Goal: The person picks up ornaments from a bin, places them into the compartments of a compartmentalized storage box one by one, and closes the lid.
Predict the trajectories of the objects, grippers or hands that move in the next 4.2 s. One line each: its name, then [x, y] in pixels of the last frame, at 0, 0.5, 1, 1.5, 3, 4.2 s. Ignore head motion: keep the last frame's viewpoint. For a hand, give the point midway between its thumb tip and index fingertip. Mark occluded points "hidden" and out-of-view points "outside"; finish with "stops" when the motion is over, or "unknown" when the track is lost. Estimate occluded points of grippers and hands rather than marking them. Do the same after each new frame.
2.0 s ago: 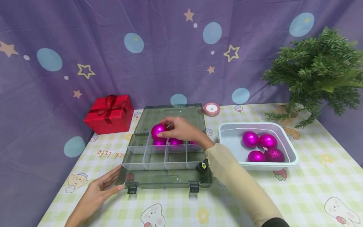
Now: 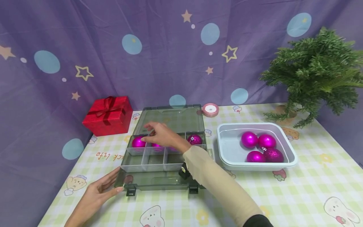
right hand: [138, 134] [144, 131] [160, 132] [185, 131] [244, 134] [241, 139]

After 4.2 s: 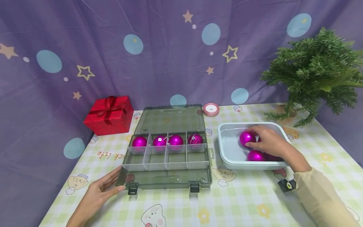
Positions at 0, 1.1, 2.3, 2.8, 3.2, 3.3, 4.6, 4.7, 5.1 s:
smooth magenta ball ornament: [247, 139] [242, 136] [222, 134] [214, 136] [206, 139] [203, 141] [199, 155] stops
right hand: [241, 138] [237, 136] [220, 135] [211, 135] [202, 139] [200, 140] [202, 141] [204, 141] [216, 140]

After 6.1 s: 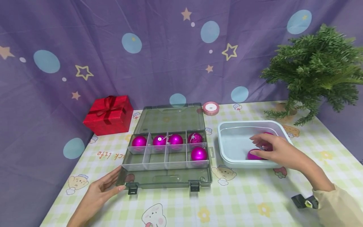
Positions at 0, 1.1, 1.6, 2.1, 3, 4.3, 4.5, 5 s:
smooth magenta ball ornament: [255, 155] [255, 154] [253, 151] [246, 142] [225, 136] [194, 140] [191, 141] [182, 145]
right hand: [246, 146] [250, 152] [247, 151] [242, 142] [221, 136] [190, 139] [187, 141] [178, 144]

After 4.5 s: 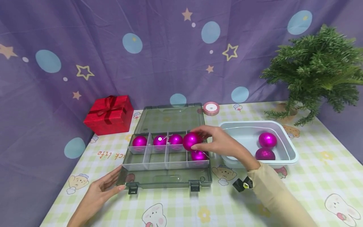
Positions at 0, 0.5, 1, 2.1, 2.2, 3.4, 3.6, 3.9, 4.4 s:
smooth magenta ball ornament: [192, 141] [183, 144] [177, 146] [178, 155] stops
right hand: [187, 141] [178, 144] [172, 146] [174, 147] [175, 146] [234, 139] [245, 139] [253, 144] [255, 150]

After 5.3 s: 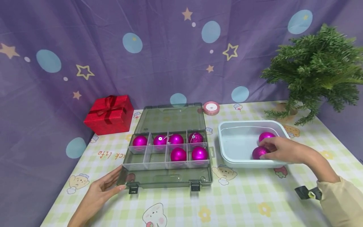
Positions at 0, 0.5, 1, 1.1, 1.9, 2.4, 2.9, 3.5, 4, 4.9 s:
glittery magenta ball ornament: [260, 153] [252, 146] [244, 141] [241, 141] [223, 139] [210, 139] [195, 142] [180, 144] [168, 145] [160, 146]
right hand: [254, 153] [248, 144] [239, 140] [237, 140] [219, 138] [206, 137] [191, 140] [175, 143] [164, 143] [155, 144]

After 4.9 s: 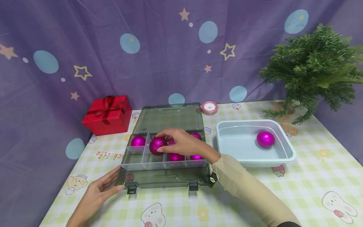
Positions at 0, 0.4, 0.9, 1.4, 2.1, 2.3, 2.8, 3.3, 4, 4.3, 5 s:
glittery magenta ball ornament: [158, 146] [155, 147] [155, 156] stops
right hand: [153, 145] [149, 146] [153, 145] [175, 138] [216, 128] [226, 128] [253, 128] [258, 131] [257, 135] [257, 139] [255, 139]

